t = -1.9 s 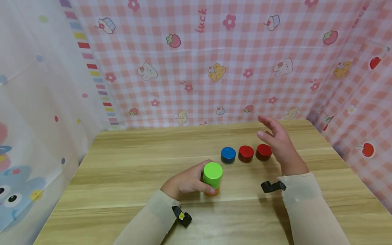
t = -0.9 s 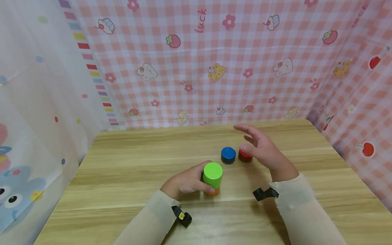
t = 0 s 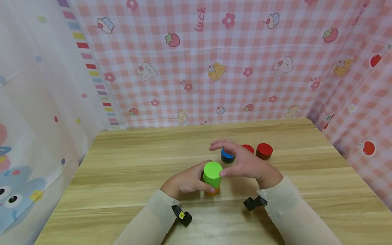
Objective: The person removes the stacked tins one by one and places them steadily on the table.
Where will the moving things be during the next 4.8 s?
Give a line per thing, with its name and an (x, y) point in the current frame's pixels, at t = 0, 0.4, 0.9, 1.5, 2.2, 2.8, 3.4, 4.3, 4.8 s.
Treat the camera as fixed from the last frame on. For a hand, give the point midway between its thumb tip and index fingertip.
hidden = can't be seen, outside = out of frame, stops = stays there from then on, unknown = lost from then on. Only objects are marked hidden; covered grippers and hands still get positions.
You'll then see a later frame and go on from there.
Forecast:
green round tin: (213, 173) (213, 173) (213, 173) (215, 169) (228, 155) (236, 149) (243, 145) (252, 141) (257, 140)
right hand: (212, 159) (209, 167) (208, 171) (210, 168) (221, 154) (229, 149) (235, 144) (244, 140) (249, 138)

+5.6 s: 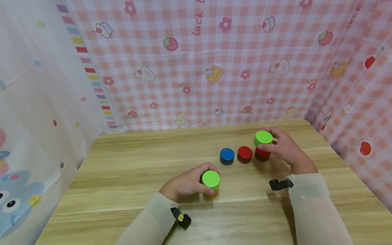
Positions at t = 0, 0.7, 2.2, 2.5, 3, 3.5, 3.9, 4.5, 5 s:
green round tin: (263, 140) (269, 138) (282, 142) (282, 143) (281, 146) (281, 149) stops
right hand: (256, 137) (261, 136) (272, 140) (273, 141) (272, 145) (272, 147) (272, 149) (273, 145) (277, 135)

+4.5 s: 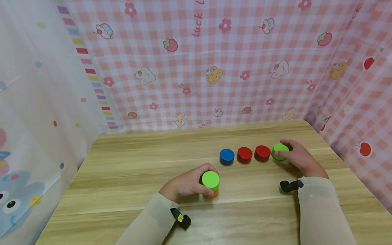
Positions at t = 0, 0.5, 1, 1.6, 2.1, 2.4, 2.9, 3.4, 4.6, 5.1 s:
right hand: (273, 145) (276, 136) (275, 129) (270, 126) (266, 123) (261, 124) (249, 129) (236, 136) (213, 160) (209, 169)

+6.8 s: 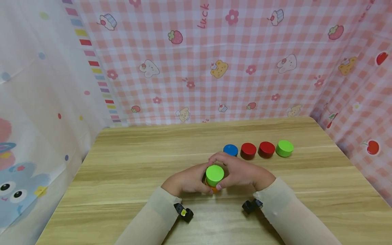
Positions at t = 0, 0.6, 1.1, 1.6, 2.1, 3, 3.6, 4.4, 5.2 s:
green round tin: (215, 176) (225, 162) (235, 152) (250, 142) (263, 136) (287, 130) (299, 132) (305, 138) (304, 145)
right hand: (211, 174) (220, 162) (229, 151) (243, 140) (255, 135) (278, 127) (290, 128) (295, 135) (295, 143)

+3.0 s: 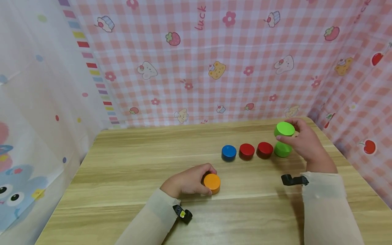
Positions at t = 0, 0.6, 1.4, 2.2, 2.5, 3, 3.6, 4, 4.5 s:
green round tin: (285, 131) (297, 132) (303, 138) (301, 146) stops
orange round tin: (212, 183) (212, 183) (212, 183) (212, 183) (212, 183) (212, 180) (210, 160) (211, 154) (212, 153)
right hand: (276, 128) (287, 128) (293, 135) (293, 143) (292, 145) stops

